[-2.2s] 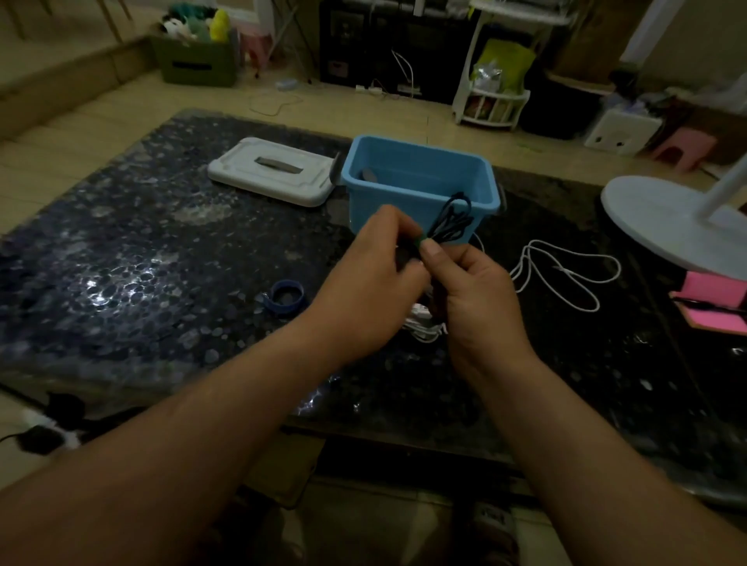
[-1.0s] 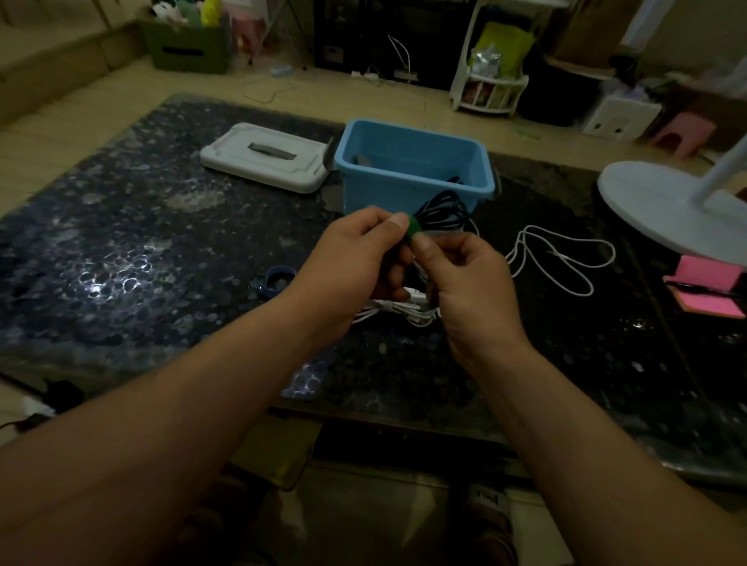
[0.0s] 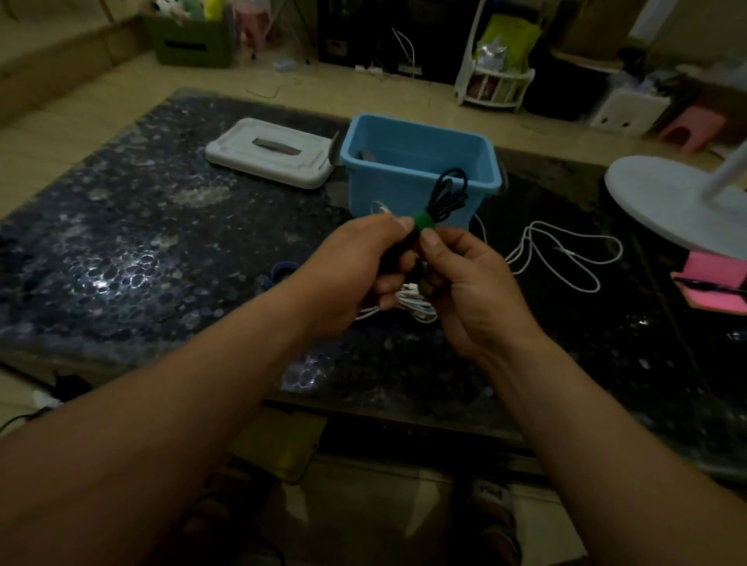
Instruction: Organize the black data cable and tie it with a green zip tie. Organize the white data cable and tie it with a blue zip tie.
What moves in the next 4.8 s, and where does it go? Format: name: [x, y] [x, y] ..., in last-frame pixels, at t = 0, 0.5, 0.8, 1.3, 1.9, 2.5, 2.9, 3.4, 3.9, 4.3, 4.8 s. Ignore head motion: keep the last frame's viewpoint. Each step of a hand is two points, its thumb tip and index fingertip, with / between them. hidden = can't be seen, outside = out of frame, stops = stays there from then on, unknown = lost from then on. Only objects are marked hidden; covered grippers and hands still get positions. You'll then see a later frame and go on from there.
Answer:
black cable bundle with green tie: [430, 214] [425, 215] [430, 222] [425, 219] [443, 216] [445, 228] [380, 268] [407, 281] stops
long white USB cable: [556, 251] [556, 251] [556, 251] [556, 251] [556, 251] [556, 251] [556, 251] [541, 261] [553, 280] [561, 290] [574, 269]
left hand: [406, 223]/[414, 242] [403, 223]/[417, 247] [412, 223]/[426, 258] [406, 227]/[421, 245] [412, 225]/[422, 252] [320, 192]/[337, 207] [344, 207]/[355, 218] [398, 224]/[406, 235] [452, 279]/[443, 306] [516, 327]/[523, 356] [480, 342]/[460, 352]
right hand: [422, 239]/[417, 242] [428, 234]/[426, 242] [429, 228]/[416, 244] [420, 234]/[425, 248] [428, 234]/[427, 242] [444, 239]/[453, 251] [398, 278]/[396, 270] [521, 282]/[505, 267] [521, 305]/[515, 315] [508, 344]/[505, 347] [488, 321]/[465, 285]

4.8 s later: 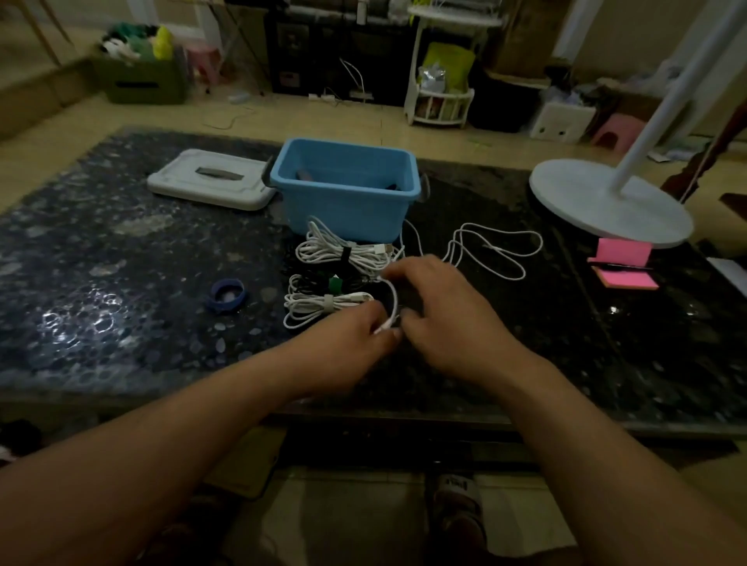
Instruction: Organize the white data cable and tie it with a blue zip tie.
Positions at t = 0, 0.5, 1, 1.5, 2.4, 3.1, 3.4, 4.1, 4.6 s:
long white USB cable: [449, 254] [363, 252] [297, 244] [287, 259] [329, 272] [329, 248] [307, 266] [238, 258] [330, 270]
left hand: [401, 332]/[383, 342] [313, 245]/[316, 265] [315, 234]/[348, 250] [296, 231]/[321, 256] [355, 282]/[354, 318] [333, 248]/[332, 279] [346, 246]/[367, 280] [236, 198]/[256, 225] [360, 273]/[365, 303]
right hand: [405, 312]/[383, 281] [387, 264]/[388, 268] [326, 263]/[319, 255] [323, 286]/[315, 273] [356, 261]/[358, 258] [366, 261]/[366, 264] [349, 259]/[346, 264] [312, 307]/[329, 324] [356, 278]/[364, 273]

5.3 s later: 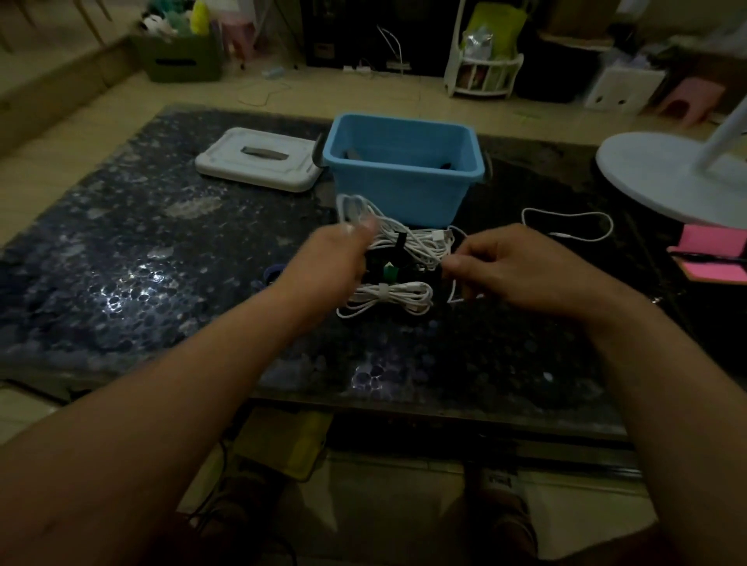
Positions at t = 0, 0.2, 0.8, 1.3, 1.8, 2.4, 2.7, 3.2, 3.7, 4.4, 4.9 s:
long white USB cable: [356, 228] [351, 239] [359, 256] [336, 241] [391, 268] [369, 246] [355, 246] [330, 230] [366, 247] [393, 248] [359, 234]
left hand: [372, 217]/[366, 254] [362, 213]/[353, 249] [354, 211]/[369, 240] [346, 204]/[347, 239] [413, 267]/[409, 293] [400, 226]/[414, 242] [374, 222]/[392, 236] [343, 191]/[344, 216] [385, 223]/[390, 242] [411, 242]/[420, 253] [389, 213]/[408, 232]
right hand: [445, 261]/[451, 279] [450, 231]/[438, 251] [377, 287]/[400, 310] [423, 273]/[441, 292] [418, 259]/[454, 278] [388, 254]/[388, 259] [375, 279]/[366, 253] [413, 281]/[421, 295] [437, 245]/[445, 256] [425, 228]/[428, 243] [381, 264]/[368, 252]

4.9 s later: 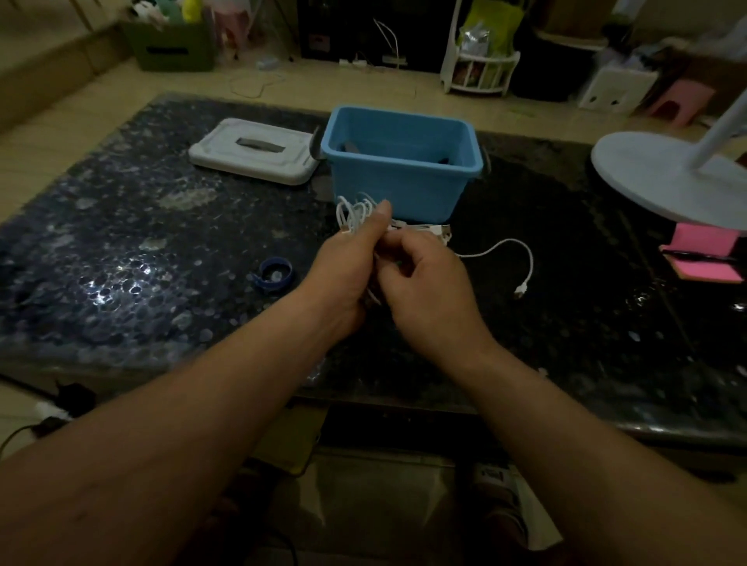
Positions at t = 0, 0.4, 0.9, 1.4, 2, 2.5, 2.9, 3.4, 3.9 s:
long white USB cable: [358, 228] [333, 236] [342, 231] [389, 255] [356, 224] [374, 246] [382, 252] [383, 256] [329, 252]
left hand: [388, 206]/[407, 226] [334, 190]/[353, 214] [375, 220]/[366, 239] [419, 264]/[421, 275] [378, 212]/[391, 226] [416, 254]/[408, 263] [418, 253]/[426, 255] [417, 277]/[423, 269] [345, 290]/[360, 281]
right hand: [380, 258]/[367, 245] [377, 282]/[367, 243] [415, 281]/[433, 290] [432, 257]/[440, 260] [371, 271]/[381, 285] [424, 243]/[418, 240] [420, 243]/[412, 235] [403, 242]/[408, 229] [300, 235]/[305, 236]

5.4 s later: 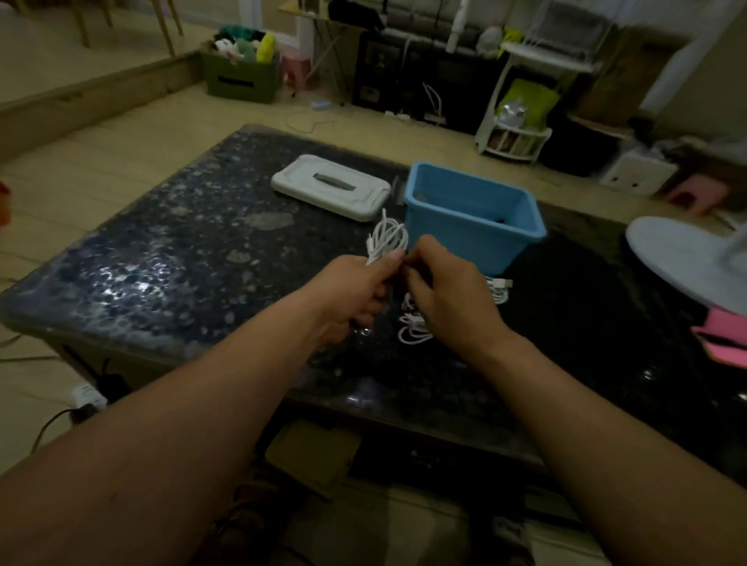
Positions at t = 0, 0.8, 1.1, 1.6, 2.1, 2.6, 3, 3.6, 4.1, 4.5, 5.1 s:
long white USB cable: [383, 247] [453, 263] [484, 273] [480, 270] [482, 252] [507, 257] [511, 262] [496, 262] [496, 273] [487, 264] [493, 261]
blue cable tie strap: hidden [494, 284] [480, 280] [483, 271] [486, 262] [507, 266] [510, 270] [495, 270] [490, 278] [486, 270] [507, 264]
left hand: [402, 254]/[398, 278] [466, 279]/[462, 293] [487, 303]/[491, 316] [467, 267]/[485, 297] [462, 260]/[474, 281] [503, 250]/[525, 261] [502, 257]/[523, 286] [491, 253]/[495, 268] [487, 308]/[487, 287] [482, 268]/[472, 292] [499, 255]/[500, 291]
right hand: [406, 271]/[415, 273] [494, 295]/[492, 297] [486, 283]/[485, 296] [483, 282]/[477, 291] [491, 276]/[490, 282] [501, 280]/[487, 278] [506, 283]/[492, 273] [496, 277]/[489, 271] [485, 284]/[489, 290] [490, 282]/[490, 281] [501, 266]/[500, 289]

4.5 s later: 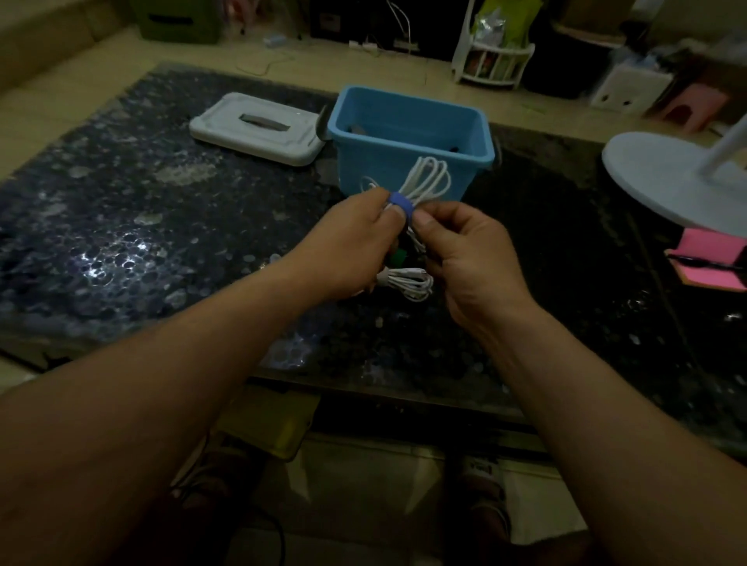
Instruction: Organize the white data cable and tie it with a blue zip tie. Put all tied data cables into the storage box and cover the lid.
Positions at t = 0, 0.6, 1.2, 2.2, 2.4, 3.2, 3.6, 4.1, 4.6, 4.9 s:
black cable bundle with green tie: [398, 256] [398, 256] [398, 256] [398, 256] [398, 256] [398, 256] [398, 256] [391, 246] [396, 240] [445, 60]
long white USB cable: [411, 197] [410, 192] [431, 188] [405, 208] [374, 246] [384, 259] [384, 259] [386, 257] [393, 252] [444, 74]
blue cable tie strap: [400, 204] [417, 192] [415, 194] hidden hidden [372, 258] [372, 258] [376, 255] [380, 250] [429, 72]
white cable bundle with black tie: [376, 200] [376, 200] [376, 200] [376, 200] [376, 200] [393, 196] [382, 190] [381, 190] [403, 184] outside
white cable bundle with pale tie: [397, 281] [397, 281] [397, 281] [397, 281] [397, 281] [397, 281] [397, 281] [369, 227] [397, 221] outside
left hand: [400, 202]/[393, 232] [411, 183]/[415, 227] [422, 193]/[414, 226] [316, 173]/[320, 180] [359, 216]/[358, 188] [385, 294]/[393, 205] [379, 290]/[395, 205] [377, 283]/[382, 230] [377, 276]/[380, 229] [422, 110]/[430, 51]
right hand: [415, 219]/[413, 217] [420, 198]/[421, 226] [425, 192]/[407, 204] [410, 232]/[416, 228] [381, 260]/[374, 240] [397, 231]/[411, 214] [392, 230]/[403, 241] [384, 288]/[402, 237] [400, 284]/[411, 240] [451, 121]/[453, 66]

